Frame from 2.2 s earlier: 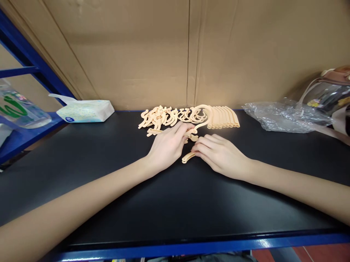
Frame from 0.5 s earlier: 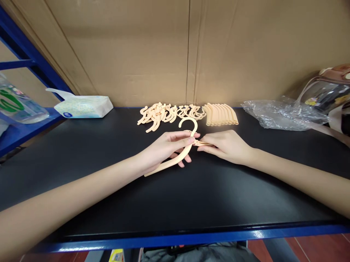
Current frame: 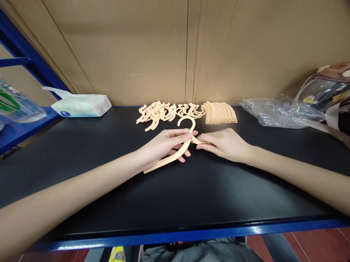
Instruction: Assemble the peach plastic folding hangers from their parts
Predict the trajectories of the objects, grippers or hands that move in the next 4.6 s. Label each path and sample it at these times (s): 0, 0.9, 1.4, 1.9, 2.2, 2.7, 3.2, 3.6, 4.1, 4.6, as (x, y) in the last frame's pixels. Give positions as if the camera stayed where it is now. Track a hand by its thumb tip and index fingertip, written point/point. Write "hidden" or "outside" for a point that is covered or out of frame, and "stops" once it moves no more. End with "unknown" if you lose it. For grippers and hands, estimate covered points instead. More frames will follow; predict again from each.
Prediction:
peach curved hanger arm: (208, 143) (206, 146) (206, 150) (208, 150) (208, 150) (207, 150) (209, 148) (210, 149) (207, 139) (197, 129)
left hand: (195, 135)/(200, 133) (195, 142)/(193, 145) (194, 143)/(194, 147) (195, 142)/(196, 151) (195, 142)/(195, 151) (195, 143)/(198, 149) stops
right hand: (198, 147)/(198, 144) (196, 151)/(205, 147) (197, 153)/(206, 152) (197, 152)/(208, 152) (196, 151)/(210, 154) (196, 151)/(212, 154) (195, 150)/(214, 155) (195, 151)/(211, 154) (194, 147)/(205, 138) (194, 147)/(202, 131)

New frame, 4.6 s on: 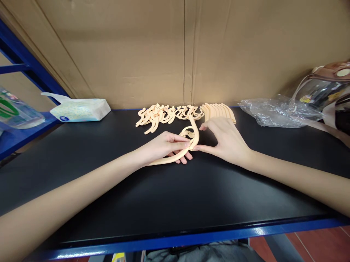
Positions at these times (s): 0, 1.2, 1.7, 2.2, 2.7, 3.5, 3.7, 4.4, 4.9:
peach hanger hook with one arm: (183, 153) (202, 155) (208, 149) (209, 147) (201, 146) (197, 141) (197, 138) stops
peach curved hanger arm: (196, 131) (200, 128) (204, 129) (205, 129) (197, 131) (209, 119) (210, 120) (210, 120) (209, 117)
peach hanger end piece: (186, 135) (186, 135) (186, 135) (186, 135) (184, 137) (182, 137) (182, 137) (181, 131) (183, 135)
left hand: (194, 145)/(196, 149) (196, 156)/(194, 156) (191, 146)/(189, 146) (183, 139)/(192, 135) (178, 138)/(181, 139) (175, 136)/(180, 138) (175, 136)/(180, 138) (175, 131)/(180, 130) (189, 140)/(180, 138)
right hand: (194, 149)/(202, 132) (207, 138)/(205, 138) (215, 136)/(205, 130) (216, 135)/(203, 127) (203, 137)/(200, 136) (198, 144)/(198, 141) (198, 141)/(199, 138) (198, 141)/(198, 137) (198, 141)/(195, 137)

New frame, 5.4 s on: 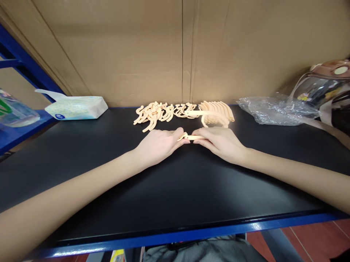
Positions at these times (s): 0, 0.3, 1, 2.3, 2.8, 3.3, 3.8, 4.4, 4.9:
peach hanger hook with one arm: (196, 138) (196, 139) (193, 142) (193, 144) (193, 143) (193, 143) (194, 145) (201, 143) (203, 149)
peach curved hanger arm: (206, 113) (204, 116) (203, 125) (202, 124) (202, 122) (202, 121) (200, 120) (193, 126) (194, 124)
peach hanger end piece: (181, 137) (181, 139) (182, 143) (181, 144) (180, 145) (179, 146) (181, 146) (182, 150) (183, 154)
left hand: (188, 142)/(176, 142) (187, 144)/(176, 140) (187, 146)/(175, 141) (188, 146)/(175, 147) (186, 146)/(175, 147) (185, 147)/(175, 148) (187, 146)/(182, 147) (183, 145)/(179, 148) (190, 159)/(181, 156)
right hand: (197, 140)/(194, 138) (196, 142)/(193, 139) (195, 145)/(192, 146) (195, 146)/(194, 148) (195, 146)/(193, 146) (195, 146)/(191, 145) (194, 149)/(190, 145) (203, 130)/(201, 132) (201, 131)/(198, 132)

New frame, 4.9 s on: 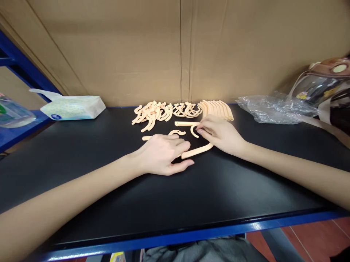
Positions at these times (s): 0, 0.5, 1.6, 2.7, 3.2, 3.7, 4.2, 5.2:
peach hanger hook with one arm: (202, 149) (203, 151) (203, 151) (185, 134) (176, 165) (170, 152) (172, 137) (172, 133)
peach curved hanger arm: (192, 124) (194, 122) (194, 123) (183, 155) (194, 159) (182, 166) (175, 153) (175, 152)
peach hanger end piece: (182, 154) (184, 153) (192, 151) (176, 132) (182, 144) (184, 149) (179, 135) (178, 132)
peach hanger end piece: (174, 132) (174, 132) (174, 132) (174, 132) (183, 128) (189, 133) (199, 144) (203, 151)
left hand: (190, 159)/(180, 156) (181, 153)/(192, 148) (191, 162)/(194, 152) (182, 141)/(171, 144) (181, 151)/(175, 149) (172, 152)/(174, 149) (169, 133)/(170, 136) (168, 132)/(170, 135)
right hand: (200, 130)/(197, 132) (205, 129)/(198, 131) (206, 128)/(199, 131) (196, 155)/(190, 147) (196, 145)/(191, 139) (201, 135)/(193, 137) (196, 146)/(201, 146) (198, 141)/(198, 145)

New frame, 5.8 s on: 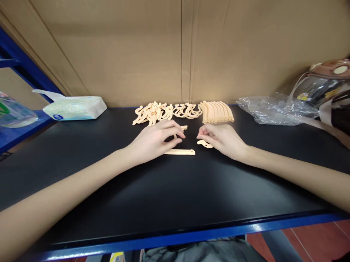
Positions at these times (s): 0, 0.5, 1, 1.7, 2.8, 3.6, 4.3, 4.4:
peach hanger hook with one arm: (176, 134) (183, 128) (183, 128) (185, 128) (185, 129) (186, 131) stops
peach curved hanger arm: (177, 151) (180, 149) (183, 141) (185, 140) (188, 143) (189, 145) stops
peach hanger end piece: (206, 144) (206, 144) (200, 131) (203, 136) (203, 139) (204, 142) (202, 145) (202, 145)
left hand: (180, 140)/(184, 139) (186, 154)/(182, 150) (186, 143)/(178, 146) (187, 144)/(179, 146) (188, 148)/(185, 150) (188, 149)/(185, 152) (188, 150)/(188, 151) (187, 150)/(188, 151)
right hand: (199, 137)/(202, 138) (204, 132)/(209, 140) (199, 133)/(201, 137) (194, 142)/(201, 142) (195, 143)/(205, 145) (198, 146)/(204, 145) stops

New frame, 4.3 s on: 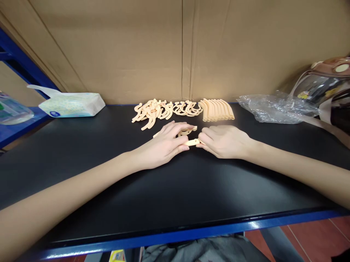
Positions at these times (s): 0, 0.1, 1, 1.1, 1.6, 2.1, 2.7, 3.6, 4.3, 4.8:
peach hanger hook with one arm: (188, 131) (187, 131) (176, 132) (176, 131) (172, 130) (173, 135) (172, 135) (174, 139) (195, 135) (194, 134)
peach curved hanger arm: (190, 143) (190, 143) (183, 154) (182, 155) (179, 155) (179, 157) (183, 152) (187, 152) (192, 149) (192, 149)
peach hanger end piece: (185, 133) (185, 133) (183, 129) (182, 127) (177, 128) (177, 127) (177, 129) (181, 135) (186, 135) (184, 135)
peach hanger end piece: (202, 143) (202, 143) (214, 142) (210, 140) (190, 140) (189, 147) (191, 147) (189, 146) (180, 142) (179, 143)
left hand: (188, 148)/(189, 149) (188, 147)/(188, 149) (181, 138)/(183, 136) (180, 137)/(182, 134) (176, 135)/(178, 130) (173, 129)/(177, 127) (174, 131)/(179, 127) (168, 134)/(182, 129) (185, 151)/(189, 127) (189, 152)/(187, 128)
right hand: (197, 145)/(206, 141) (197, 145)/(206, 142) (205, 152)/(203, 156) (204, 154)/(201, 158) (197, 157)/(192, 156) (201, 160)/(191, 157) (207, 150)/(189, 150) (199, 137)/(197, 135) (192, 144)/(190, 136) (193, 140)/(190, 131)

